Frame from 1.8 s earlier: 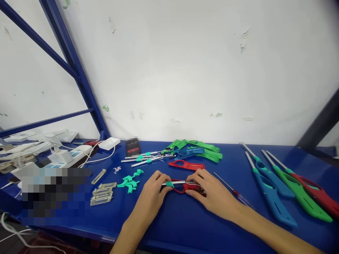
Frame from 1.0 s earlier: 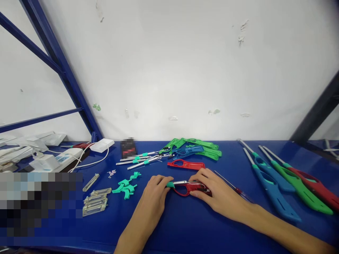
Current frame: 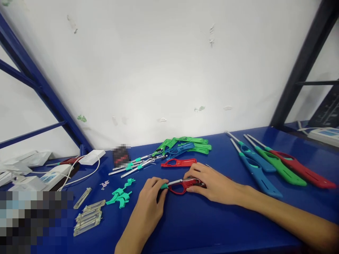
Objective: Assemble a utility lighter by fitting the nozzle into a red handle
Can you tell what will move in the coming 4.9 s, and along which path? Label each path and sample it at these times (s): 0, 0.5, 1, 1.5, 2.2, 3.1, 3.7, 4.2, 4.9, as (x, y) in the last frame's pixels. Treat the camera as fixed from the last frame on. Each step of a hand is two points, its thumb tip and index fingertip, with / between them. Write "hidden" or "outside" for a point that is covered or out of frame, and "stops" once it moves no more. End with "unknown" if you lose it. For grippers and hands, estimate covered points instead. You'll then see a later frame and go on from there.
red lighter handle shell: (187, 185) (189, 186) (189, 186) (190, 186) (192, 187) (193, 189) stops
metal nozzle with teal collar and wires: (166, 186) (168, 185) (169, 185) (170, 184) (171, 180) (169, 181) (168, 185) stops
right hand: (188, 189)/(185, 180) (191, 192)/(187, 181) (200, 187)/(198, 180) (197, 183)/(197, 180) (196, 184)/(195, 179) (199, 196)/(193, 182) (197, 194)/(194, 184) (199, 194)/(195, 183) (200, 191)/(198, 181)

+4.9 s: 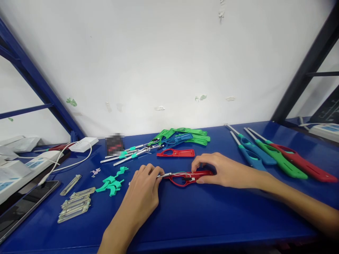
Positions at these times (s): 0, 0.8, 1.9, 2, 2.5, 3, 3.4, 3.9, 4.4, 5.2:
metal nozzle with teal collar and wires: (162, 176) (162, 176) (133, 182) (132, 182) (140, 180) (139, 180) (139, 180) (153, 179) (153, 179) (137, 180)
left hand: (162, 180)/(162, 176) (163, 180)/(162, 176) (167, 181)/(164, 179) (167, 180)/(164, 178) (172, 181)/(180, 176) (175, 183)/(179, 178) (176, 185)/(180, 179) (116, 174)/(120, 174) (111, 190)/(111, 187) (169, 183)/(174, 177)
right hand: (196, 181)/(194, 172) (196, 181)/(195, 174) (194, 184)/(193, 177) stops

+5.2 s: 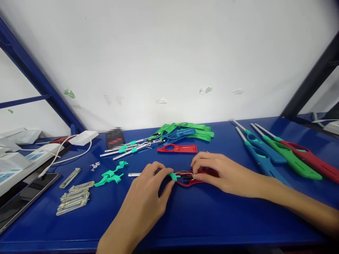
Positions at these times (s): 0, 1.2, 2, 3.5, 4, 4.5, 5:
red lighter handle shell: (194, 178) (198, 179) (199, 180) (200, 181) (200, 179) (199, 177) (201, 176)
metal nozzle with teal collar and wires: (136, 175) (150, 173) (153, 173) (154, 173) (156, 173) (155, 173) (158, 171)
small teal plastic trigger: (173, 176) (179, 174) (183, 176) (184, 175) (185, 176) (185, 177) (187, 180)
left hand: (170, 179)/(174, 173) (176, 178)/(179, 170) (180, 179)/(182, 171) (179, 177)/(185, 171) (180, 177)/(188, 171) (180, 179)/(188, 175) (179, 181)/(190, 179)
right hand: (194, 178)/(195, 176) (195, 172)/(196, 172) (194, 172)/(196, 172) (194, 173)/(195, 173) (195, 175)/(197, 175) (195, 180)/(197, 178) (194, 188)/(193, 179)

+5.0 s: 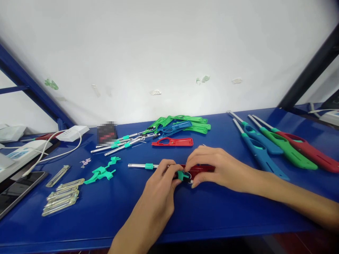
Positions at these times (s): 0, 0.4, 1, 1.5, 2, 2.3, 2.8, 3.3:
red lighter handle shell: (196, 170) (195, 171) (198, 175) (203, 182) (205, 186) (206, 189) (206, 189) (204, 187)
right hand: (188, 183)/(187, 174) (189, 178)/(189, 173) (189, 166)/(192, 166) (188, 165)/(194, 167) (189, 168)/(194, 171) (190, 169)/(196, 172) (190, 170)/(196, 172) (190, 179)/(196, 178)

